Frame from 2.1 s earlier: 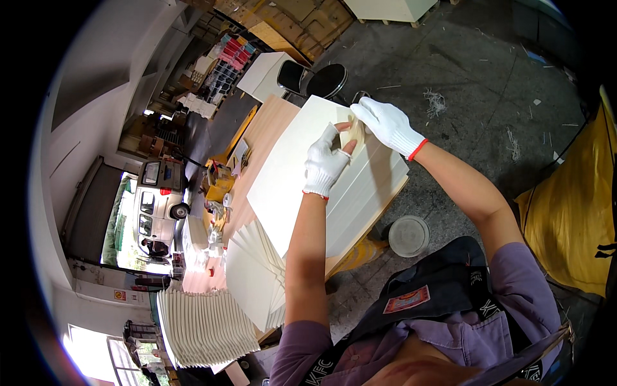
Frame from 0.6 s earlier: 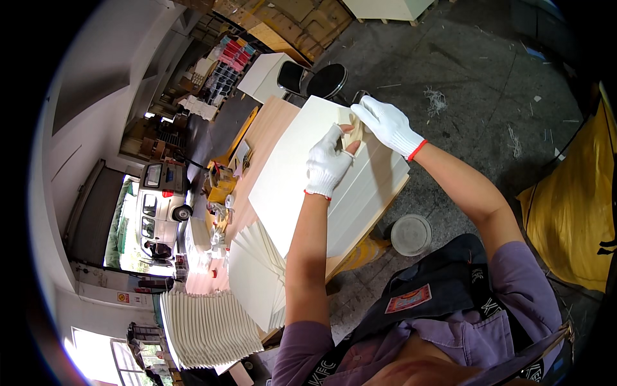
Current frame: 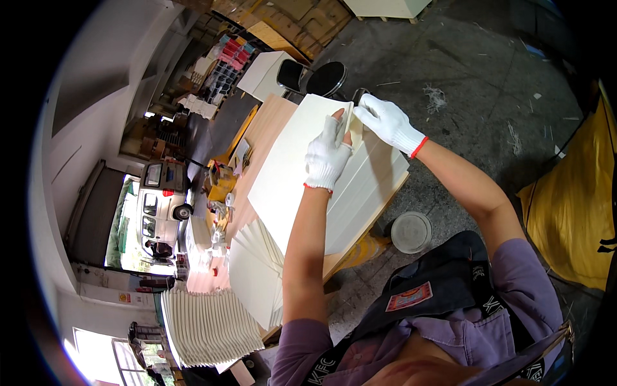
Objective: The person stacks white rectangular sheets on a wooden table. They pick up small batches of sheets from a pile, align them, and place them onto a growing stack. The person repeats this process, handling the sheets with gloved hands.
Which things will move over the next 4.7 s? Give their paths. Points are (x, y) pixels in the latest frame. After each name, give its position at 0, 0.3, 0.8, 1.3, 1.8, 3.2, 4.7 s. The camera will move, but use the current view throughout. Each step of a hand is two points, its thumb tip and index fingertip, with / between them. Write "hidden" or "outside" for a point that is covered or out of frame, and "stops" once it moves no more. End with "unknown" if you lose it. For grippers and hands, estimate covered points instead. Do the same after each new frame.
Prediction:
left hand: (348, 133)/(339, 109) (350, 131)/(342, 112) (341, 135)/(343, 121) stops
right hand: (355, 110)/(364, 112) (354, 109)/(363, 113) (361, 120)/(368, 110) (353, 105)/(358, 109) (354, 107)/(360, 110) (365, 125)/(380, 119) (356, 108)/(356, 110)

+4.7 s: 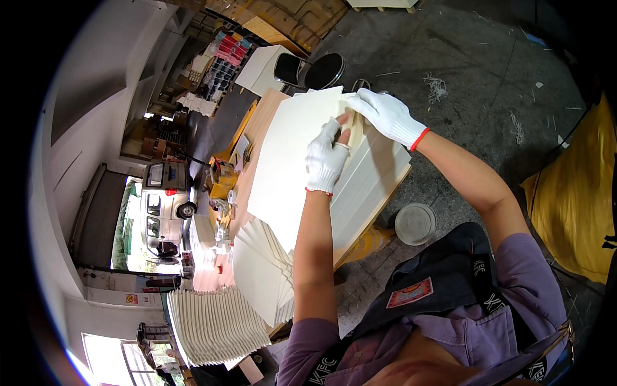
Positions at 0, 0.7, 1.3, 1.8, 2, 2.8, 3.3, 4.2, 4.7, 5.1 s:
batch of white sheets: (293, 161) (293, 161) (292, 161) (292, 161) (294, 160) (293, 160) (294, 160) (287, 167) (286, 169) (282, 176)
left hand: (347, 132)/(343, 117) (347, 132)/(345, 119) (352, 143)/(351, 118) (349, 126)/(343, 113) (352, 132)/(347, 119) (356, 136)/(350, 121) (357, 137)/(352, 123) (351, 135)/(349, 115) (310, 231)/(324, 207) (254, 218)/(277, 209)
right hand: (354, 101)/(355, 103) (352, 102)/(362, 106) (364, 103)/(379, 106) (353, 112)/(360, 108) (354, 103)/(352, 102) (356, 105)/(356, 103) (357, 105)/(360, 105) (358, 96)/(365, 96) (336, 124)/(331, 126) (356, 115)/(352, 115)

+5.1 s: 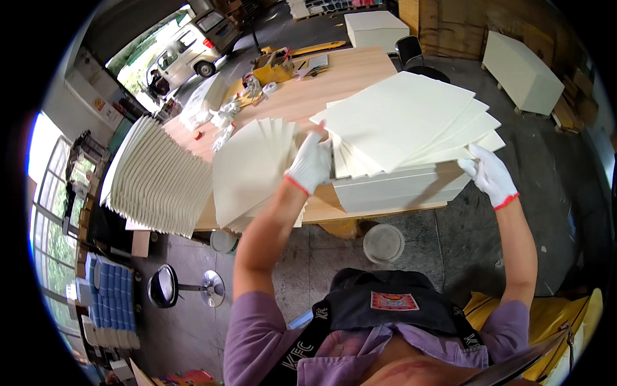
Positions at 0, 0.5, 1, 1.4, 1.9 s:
batch of white sheets: (403, 122) (313, 123) (245, 164) (247, 167) (284, 174)
left hand: (331, 122)/(353, 135) (273, 178)/(283, 171) (238, 196)/(237, 194) (237, 200)/(240, 197) (378, 178)/(389, 164)
right hand: (475, 144)/(468, 139) (429, 109)/(416, 103) (418, 154)/(403, 148) (442, 164)/(426, 158) (501, 154)/(496, 155)

